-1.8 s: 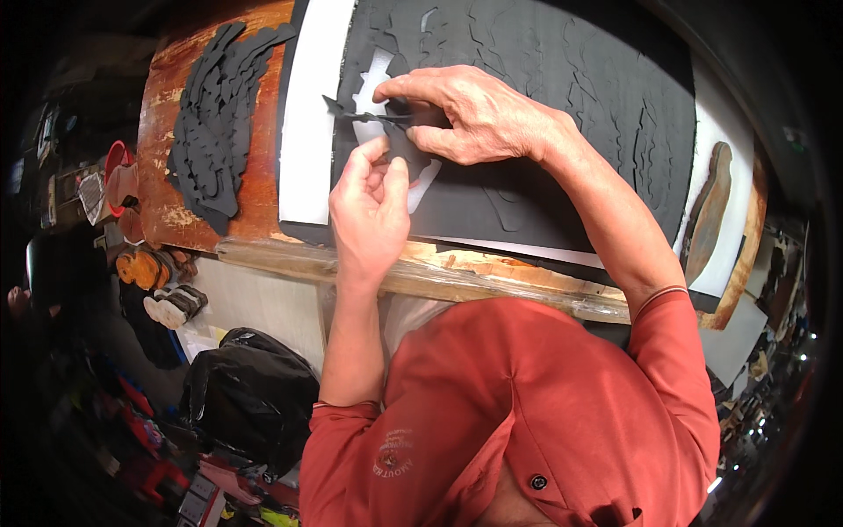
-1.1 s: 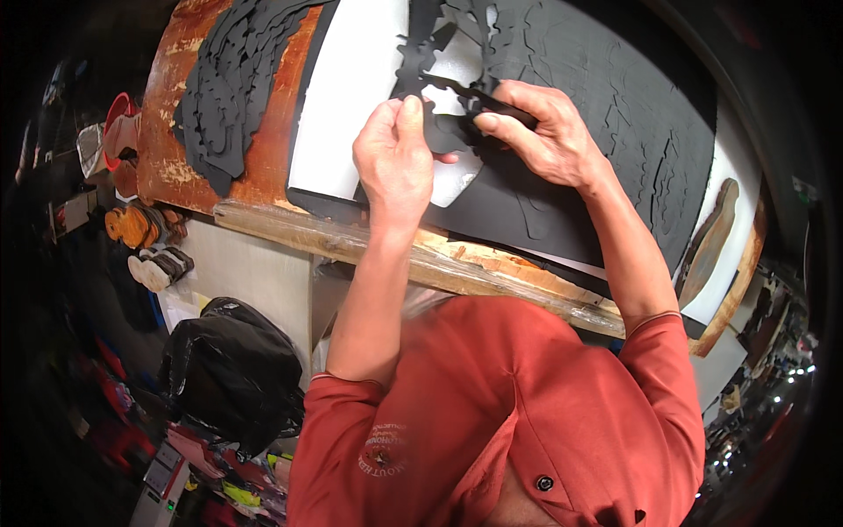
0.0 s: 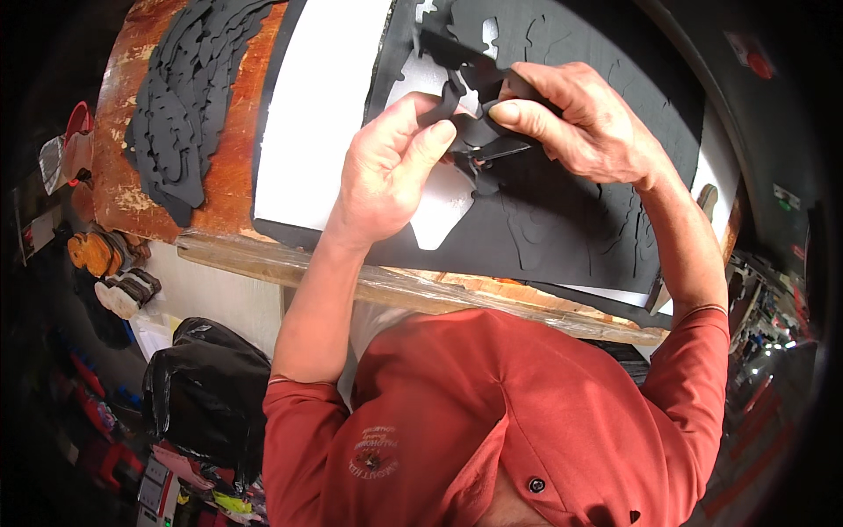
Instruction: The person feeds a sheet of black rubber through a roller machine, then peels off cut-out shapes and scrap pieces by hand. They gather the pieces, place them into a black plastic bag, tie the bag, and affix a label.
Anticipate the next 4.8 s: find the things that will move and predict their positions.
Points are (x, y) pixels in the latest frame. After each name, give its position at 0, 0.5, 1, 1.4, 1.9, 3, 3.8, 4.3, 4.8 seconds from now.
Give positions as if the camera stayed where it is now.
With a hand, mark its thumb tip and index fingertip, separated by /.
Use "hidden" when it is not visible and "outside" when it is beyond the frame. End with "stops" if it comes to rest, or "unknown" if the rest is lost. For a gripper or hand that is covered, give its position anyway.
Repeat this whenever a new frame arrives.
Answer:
bunch of black rubber cut-outs: (474, 99) (488, 92) (483, 98) (483, 116) (487, 123) (513, 213) (597, 106) (632, 76) (561, 113)
notched U-shaped rubber scrap: hidden hidden hidden hidden (409, 196) (351, 92) (381, 144) (398, 174) (398, 174)
left hand: (446, 124)/(464, 110) (444, 118)/(464, 117) (440, 133)/(460, 129) (443, 151)/(449, 147) (335, 112)/(370, 128) (339, 117)/(348, 114) (516, 96)/(502, 52) (542, 52)/(528, 49) (531, 132)/(546, 135)
right hand: (502, 113)/(515, 114) (486, 162)/(473, 146) (510, 178)/(496, 161) (535, 235)/(494, 179) (537, 184)/(554, 158) (533, 231)/(537, 222) (654, 175)/(660, 161) (726, 146)/(732, 127) (587, 205)/(583, 193)

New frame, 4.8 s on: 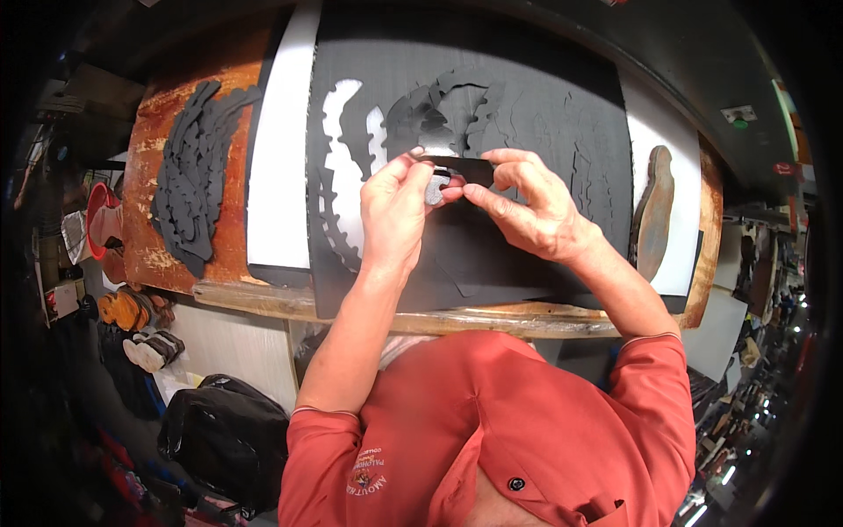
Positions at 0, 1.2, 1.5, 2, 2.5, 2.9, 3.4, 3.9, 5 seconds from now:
bunch of black rubber cut-outs: (441, 132) (424, 167) (457, 149) (483, 213) (464, 214) (460, 211) (474, 189) (504, 170) (450, 181)
notched U-shaped rubber scrap: hidden hidden hidden hidden hidden hidden hidden (445, 198) (434, 220)
left hand: (425, 156)/(442, 155) (419, 202)/(447, 187) (409, 223)/(419, 198) (405, 279)/(399, 265) (424, 252)/(430, 251) (416, 255)/(426, 249) (497, 252)/(469, 213) (424, 225)/(430, 210) (425, 243)/(429, 217)
right hand: (495, 199)/(471, 185) (443, 245)/(448, 202) (491, 192)/(489, 186) (497, 268)/(486, 244) (470, 279)/(478, 249) (483, 267)/(480, 243) (504, 231)/(494, 217) (531, 209)/(523, 199) (457, 235)/(464, 206)

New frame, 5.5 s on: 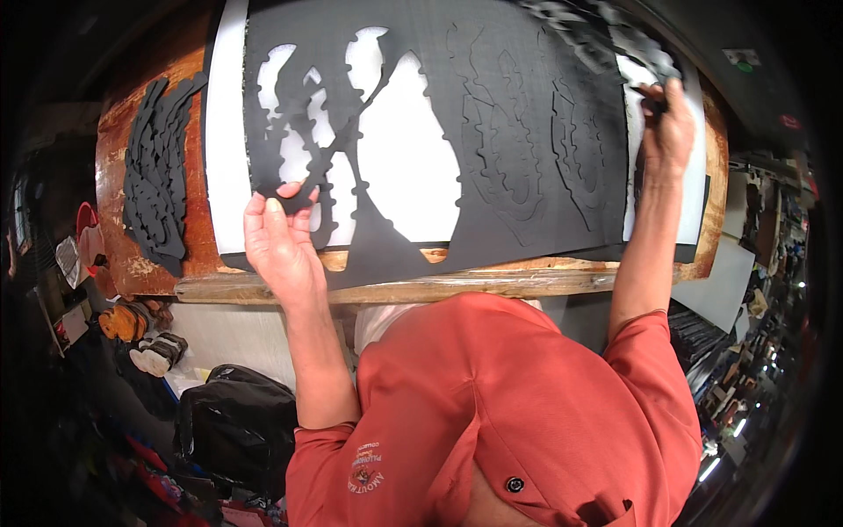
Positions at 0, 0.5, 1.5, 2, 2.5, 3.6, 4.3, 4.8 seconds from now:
bunch of black rubber cut-outs: (619, 53) (546, 134) (521, 148) (537, 138) (559, 130) (502, 117) (699, 119) (619, 150)
notched U-shaped rubber scrap: (300, 158) (295, 134) stops
notched U-shaped rubber scrap: hidden hidden hidden hidden (479, 154) (460, 145) (360, 120) (377, 112)
left hand: (270, 201)/(271, 185) (449, 246)/(432, 193) (463, 198)/(466, 186) (516, 211)/(493, 161) (461, 175)/(472, 169) (451, 180)/(460, 166) (320, 158)/(321, 143) (519, 226)/(500, 184)
right hand: (670, 75)/(652, 80) (550, 198)/(558, 180) (527, 202)/(538, 201) (562, 168)/(537, 157) (586, 151)/(570, 144) (488, 190)/(497, 172) (741, 152)/(722, 144) (598, 201)/(609, 186)

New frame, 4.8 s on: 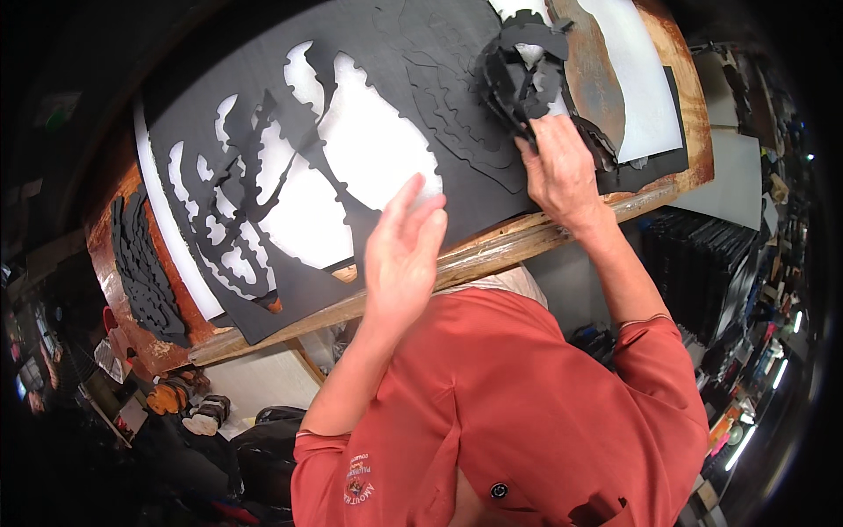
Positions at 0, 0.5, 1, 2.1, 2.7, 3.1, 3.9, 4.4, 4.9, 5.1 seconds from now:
bunch of black rubber cut-outs: (524, 79) (479, 98) (494, 73) (490, 33) (479, 41) outside (361, 158) (245, 259) (79, 327) (129, 291)
notched U-shaped rubber scrap: hidden hidden hidden (432, 125) (417, 110) (419, 109) (415, 96) stops
left hand: (423, 211)/(398, 175) (460, 155)/(454, 141) (440, 172)/(419, 140) (419, 152)/(407, 136) (397, 143)/(390, 130) (396, 134)/(391, 121) (385, 197)/(403, 184) (267, 290)/(279, 272) (98, 343)/(99, 333) (150, 309)/(151, 297)
right hand: (527, 144)/(527, 123) (495, 168)/(499, 146) (527, 113)/(521, 120) (494, 95)/(510, 93) (521, 64)/(513, 75) outside (440, 208)/(431, 199) (352, 319)/(274, 305) (137, 323)/(101, 353) (175, 321)/(148, 318)

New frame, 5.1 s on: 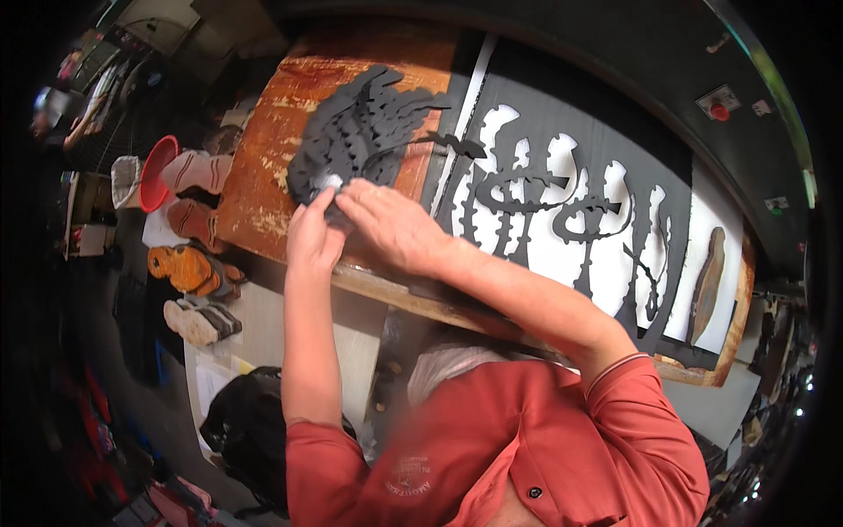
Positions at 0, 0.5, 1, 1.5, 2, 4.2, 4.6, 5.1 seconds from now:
large black rubber sheet: (573, 171) (573, 171) (599, 209) (643, 243) (658, 257) (645, 255) stops
sole-shaped cutting die: (707, 283) (707, 283) (704, 272) (702, 270) (703, 272) (689, 255) (680, 271) (679, 251)
left hand: (328, 183)/(336, 175) (290, 227)/(276, 211) (616, 354)/(647, 318) (625, 389)/(638, 375) (640, 398)/(627, 397) (619, 209)/(624, 190) (633, 228)/(642, 213) (634, 233)/(642, 225)
right hand: (364, 223)/(341, 190) (457, 252)/(465, 206) (677, 304)/(707, 290) (677, 299)/(701, 279) (679, 303)/(702, 281) (687, 280)/(694, 243) (678, 262)/(707, 245) (670, 244)/(693, 220)

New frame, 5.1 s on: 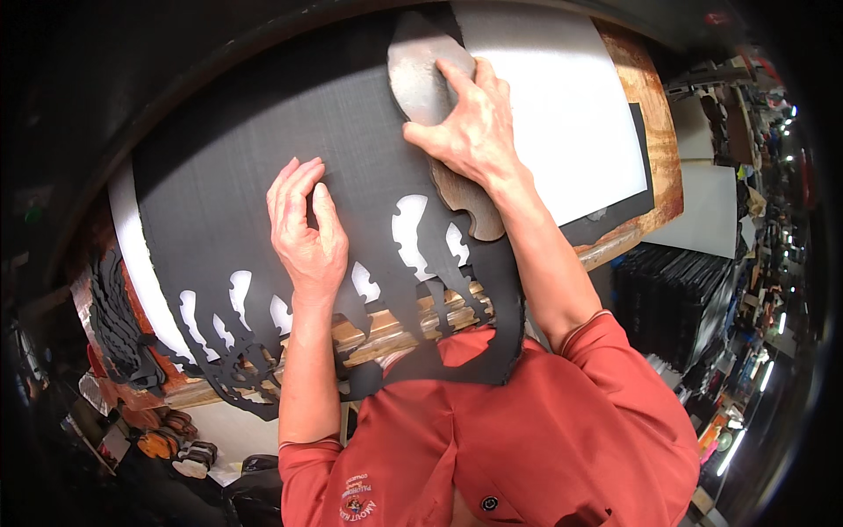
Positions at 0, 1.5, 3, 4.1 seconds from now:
large black rubber sheet: (323, 184) (323, 184) (354, 255) (378, 284)
sole-shaped cutting die: (445, 125) (427, 113) (461, 170) hidden
wooden sliding table with white cutting board: (382, 184) (382, 184) (400, 200) (416, 197)
left hand: (318, 188)/(321, 168) (303, 202)/(308, 180) (408, 299)/(407, 305) (398, 284)/(388, 313)
right hand: (418, 131)/(447, 64) (454, 215)/(454, 186) (463, 218)/(486, 158) (642, 182)/(635, 179)

